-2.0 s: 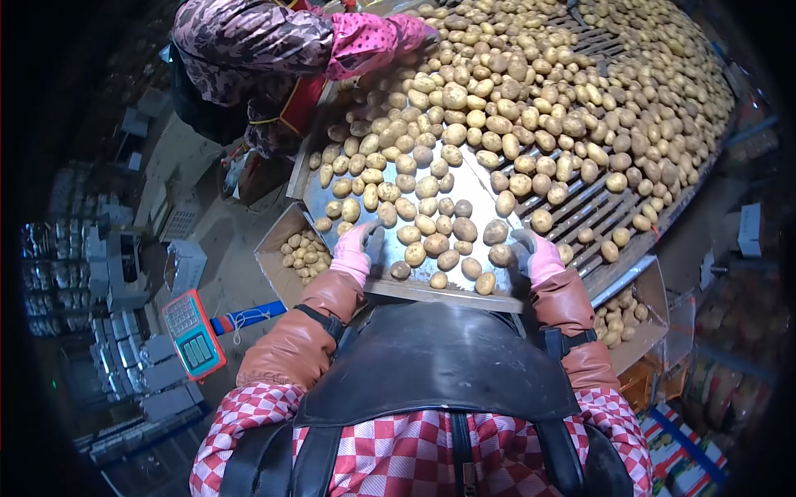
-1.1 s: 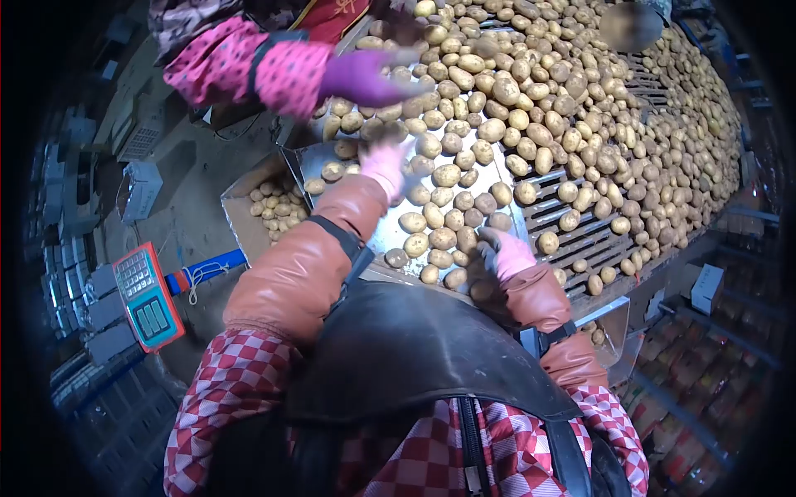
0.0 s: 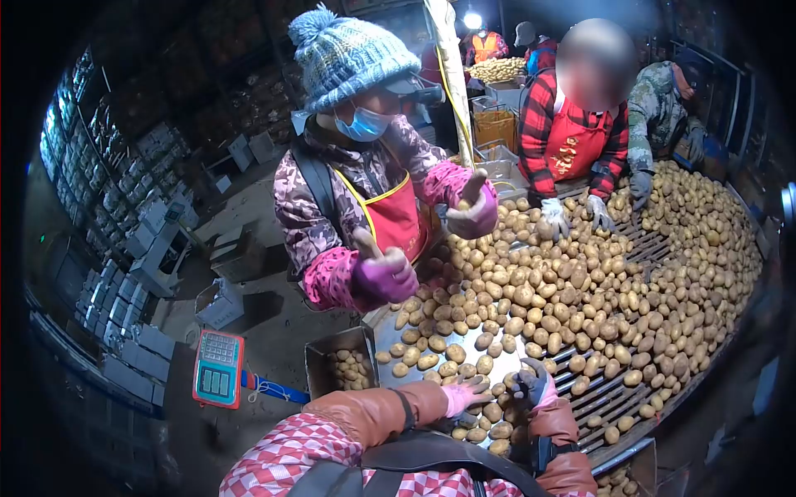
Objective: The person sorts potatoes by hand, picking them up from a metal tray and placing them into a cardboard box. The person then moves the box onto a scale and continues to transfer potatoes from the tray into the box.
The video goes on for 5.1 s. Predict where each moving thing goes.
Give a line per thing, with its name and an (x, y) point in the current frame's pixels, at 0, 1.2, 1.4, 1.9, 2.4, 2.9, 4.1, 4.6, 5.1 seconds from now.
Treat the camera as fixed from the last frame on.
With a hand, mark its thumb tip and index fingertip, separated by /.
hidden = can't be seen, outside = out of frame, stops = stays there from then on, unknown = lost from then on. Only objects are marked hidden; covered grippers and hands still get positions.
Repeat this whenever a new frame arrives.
left hand: (476, 415)/(497, 394) (416, 380)/(426, 381) (415, 399)/(420, 391) (436, 398)/(440, 388) (532, 318)/(522, 303) (492, 310)/(484, 304) (465, 362)/(470, 354) (441, 370)/(443, 361) (440, 376)/(442, 368)
right hand: (525, 371)/(528, 365) (565, 254)/(558, 229) (533, 386)/(530, 379) (530, 395)/(531, 387) (578, 318)/(585, 296) (539, 364)/(543, 331) (547, 367)/(533, 343) (539, 395)/(530, 373) (528, 406)/(527, 395)

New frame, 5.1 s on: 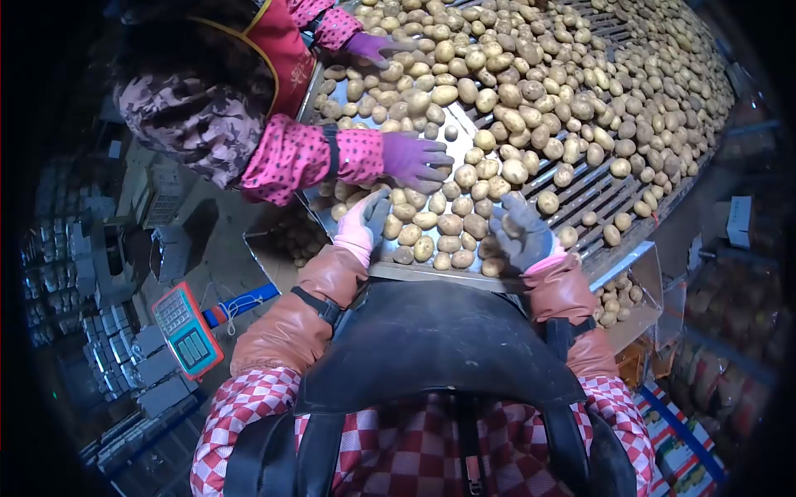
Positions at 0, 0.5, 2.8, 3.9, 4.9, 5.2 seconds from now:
small oval yellow potato: (511, 226) (522, 235) (379, 276) hidden hidden hidden
left hand: (391, 203)/(390, 192) (444, 215)/(449, 197) (383, 258)/(392, 248) (412, 133)/(381, 108) (357, 197)/(334, 185) (353, 194)/(329, 180)
right hand: (515, 216)/(507, 199) (548, 228)/(527, 211) (394, 250)/(388, 225) (532, 216)/(533, 197) (394, 234)/(372, 218) (442, 186)/(429, 177)

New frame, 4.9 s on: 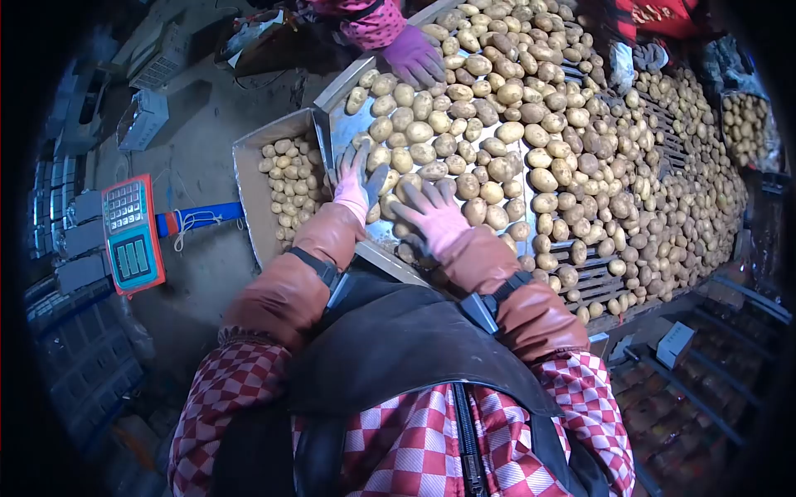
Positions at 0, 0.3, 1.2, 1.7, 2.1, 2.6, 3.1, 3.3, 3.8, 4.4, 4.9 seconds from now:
dark brown potato: (406, 254) (406, 254) (406, 254) (406, 254) (406, 254) (406, 254) (406, 254) (406, 254) (406, 254) (406, 254) (467, 278)
handful of yellow potatoes: hidden hidden hidden (397, 143) (314, 177) hidden hidden hidden hidden hidden hidden
right hand: (414, 230)/(402, 204) (489, 213)/(482, 197) (468, 140)/(462, 123) (378, 157)/(385, 149) (307, 196)/(333, 154) (481, 268)/(476, 244) (458, 180)/(452, 172) (455, 189)/(460, 183) (492, 162)/(485, 166) (494, 248)/(493, 226) (381, 227)/(371, 208)

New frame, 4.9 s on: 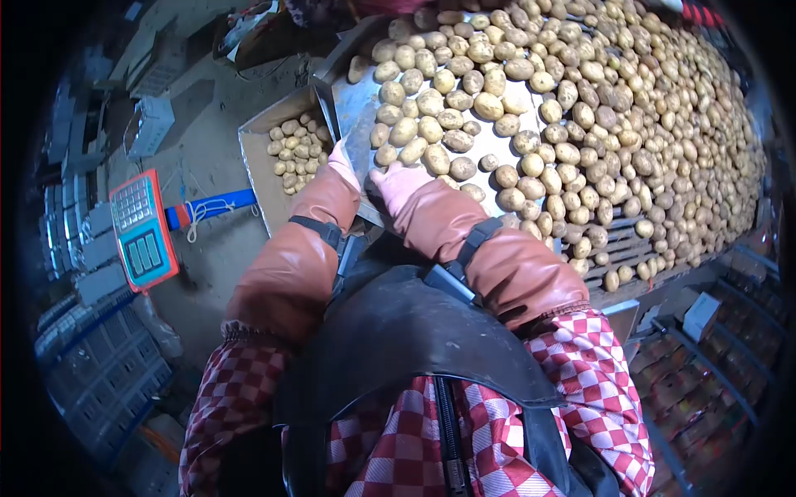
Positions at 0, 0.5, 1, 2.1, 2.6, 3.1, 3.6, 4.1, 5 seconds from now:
dark brown potato: (489, 242) (551, 264) hidden hidden hidden hidden hidden hidden hidden
small brownish potato: hidden hidden hidden (534, 232) (546, 213) (557, 194) hidden hidden hidden
left hand: (368, 132)/(373, 124) (378, 135)/(379, 125) (368, 196)/(359, 184) (453, 133)/(461, 115) (515, 161)/(504, 152) (535, 177)/(553, 149) (391, 128)/(398, 135) (395, 153)/(394, 135) (536, 222)/(541, 210)
right hand: (395, 193)/(382, 175) (576, 267)/(567, 253) (627, 343)/(641, 335) (560, 216)/(556, 202) (540, 193)/(525, 177) (552, 198)/(563, 180) (510, 204)/(516, 175) (588, 213)/(598, 194) (557, 256)/(559, 241)

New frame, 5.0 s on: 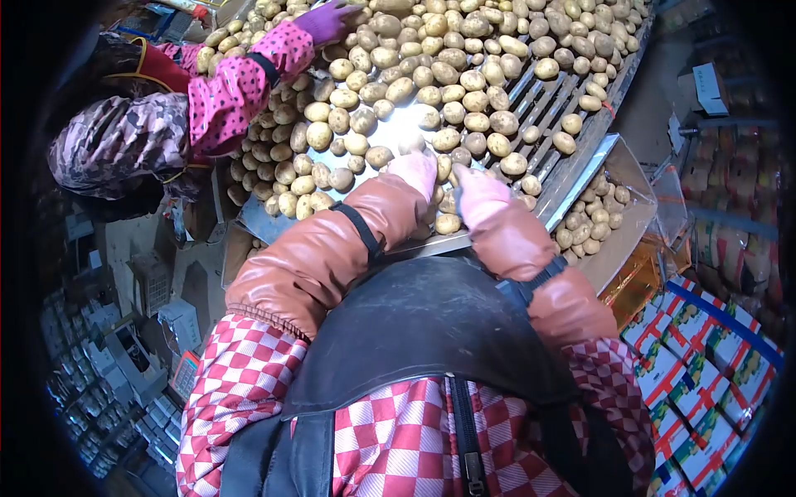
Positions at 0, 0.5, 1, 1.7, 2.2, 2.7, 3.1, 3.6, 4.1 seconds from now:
round yellow potato: hidden (383, 196) (266, 256) hidden hidden hidden hidden hidden hidden
pale yellow potato: hidden hidden hidden (466, 99) (384, 148) (244, 263) hidden hidden hidden
left hand: (430, 175)/(428, 161) (376, 168)/(384, 157) (257, 247)/(257, 246) (405, 112)/(402, 109) (386, 143)/(384, 118) (257, 262)/(252, 257) (334, 171)/(312, 158) (374, 223)/(393, 202) (440, 203)/(451, 180)
right hand: (469, 183)/(463, 169) (402, 181)/(401, 165) (453, 108)/(448, 92) (482, 78)/(462, 78) (382, 161)/(380, 116) (460, 127)/(469, 98) (484, 143)/(517, 120) (569, 167)/(576, 148) (620, 254)/(623, 234)

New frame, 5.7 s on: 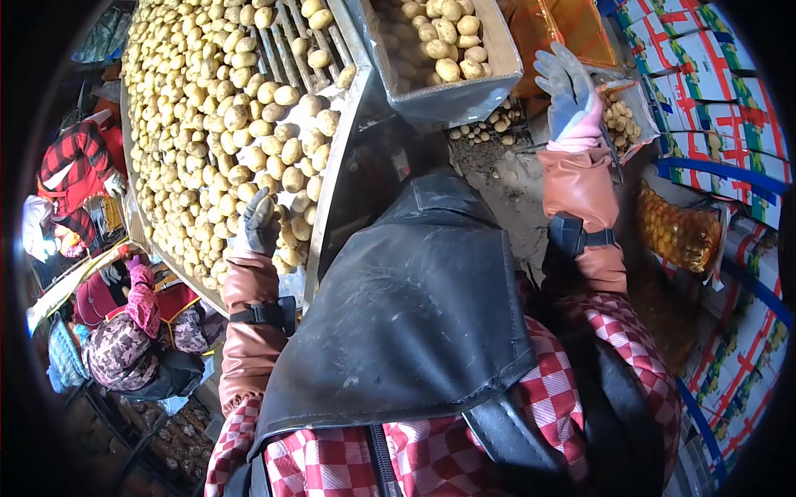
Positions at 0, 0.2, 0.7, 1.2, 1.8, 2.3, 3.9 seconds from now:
small yellow potato: hidden hidden (305, 254) (332, 306) (348, 320) (364, 342) (306, 338)
left hand: (276, 208)/(267, 190) (271, 224)/(268, 209) (286, 248)/(303, 237) (342, 309)/(331, 295) (339, 308)/(351, 302) (342, 344)/(359, 326) (301, 333)/(299, 330)
right hand: (560, 66)/(561, 46) (543, 64)/(543, 44) (634, 92)/(619, 74) (637, 87)/(627, 71) (655, 93)/(634, 73) (486, 55)/(473, 41) (284, 85)/(275, 82)

